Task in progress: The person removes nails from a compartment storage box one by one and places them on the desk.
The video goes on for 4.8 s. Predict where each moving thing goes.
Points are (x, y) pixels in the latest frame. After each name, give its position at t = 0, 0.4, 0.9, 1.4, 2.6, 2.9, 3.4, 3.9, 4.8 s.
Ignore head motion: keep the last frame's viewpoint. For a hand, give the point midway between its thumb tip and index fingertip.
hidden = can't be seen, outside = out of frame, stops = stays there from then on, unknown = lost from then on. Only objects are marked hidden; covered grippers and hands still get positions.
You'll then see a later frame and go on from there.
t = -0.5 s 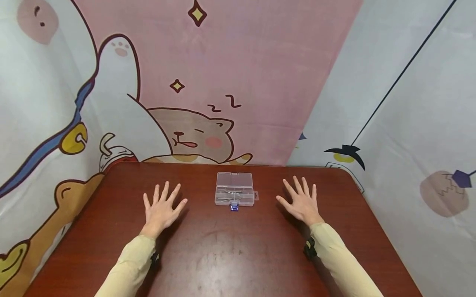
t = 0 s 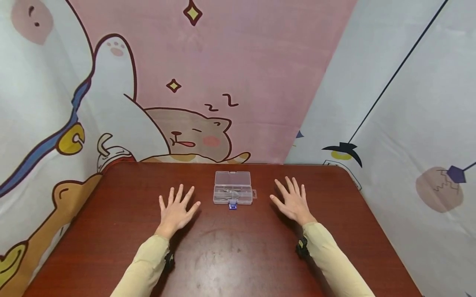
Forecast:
thin metal nail: hidden hidden hidden hidden (230, 190) (229, 190) (232, 188) (239, 187) (264, 184)
left hand: (201, 195) (217, 194) (225, 189) (226, 191) unknown
right hand: (278, 189) (265, 189) (249, 190) (236, 191) (235, 193) (236, 193) (238, 189) (245, 190) (269, 186)

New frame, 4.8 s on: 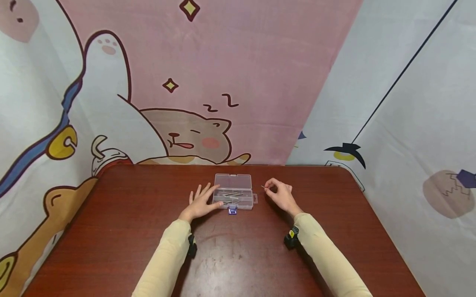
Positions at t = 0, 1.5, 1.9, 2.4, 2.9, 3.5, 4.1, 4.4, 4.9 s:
right hand: (271, 189) (281, 187) (276, 184) (264, 185) (255, 189) (243, 193) (240, 197) stops

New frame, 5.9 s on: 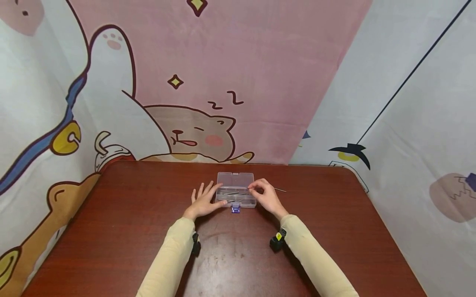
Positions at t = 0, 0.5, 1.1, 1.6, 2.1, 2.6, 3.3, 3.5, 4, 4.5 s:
thin metal nail: (248, 189) (262, 189) (278, 189) (292, 188) stops
right hand: (254, 190) (267, 191) (283, 190) (298, 188) (300, 189) (297, 188) (278, 189) (269, 189) (257, 191) (246, 194)

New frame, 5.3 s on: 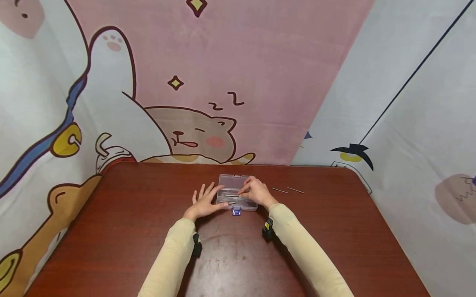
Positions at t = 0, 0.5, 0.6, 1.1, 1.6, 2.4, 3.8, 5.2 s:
thin metal nail: hidden (238, 197) (238, 197) (244, 193) (260, 192) (281, 188) hidden (284, 198)
right hand: (243, 197) (243, 198) (243, 197) (252, 194) (270, 194) (292, 191) (258, 192) (247, 201)

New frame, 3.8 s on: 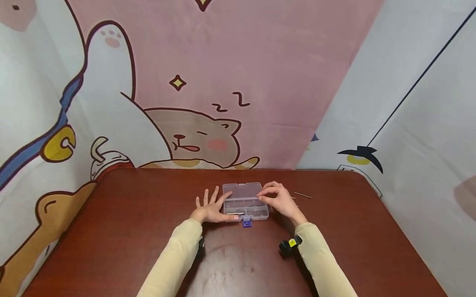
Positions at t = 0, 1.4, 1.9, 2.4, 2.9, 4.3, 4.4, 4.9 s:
thin metal nail: hidden hidden (248, 203) (261, 198) (287, 198) hidden hidden (289, 201)
right hand: (264, 198) (253, 208) (254, 207) (270, 199) (293, 200) (285, 203) (280, 204) (260, 205)

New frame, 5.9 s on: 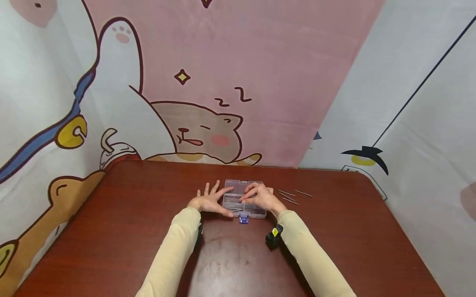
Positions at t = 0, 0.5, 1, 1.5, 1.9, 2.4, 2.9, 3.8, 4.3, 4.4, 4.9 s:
thin metal nail: hidden hidden hidden hidden hidden (241, 201) (242, 200) (257, 190) (266, 191) (269, 194) (273, 198)
right hand: (246, 202) (245, 203) (245, 203) (245, 202) (245, 203) (246, 202) (246, 202) (261, 192) (271, 190) (273, 191) (278, 197)

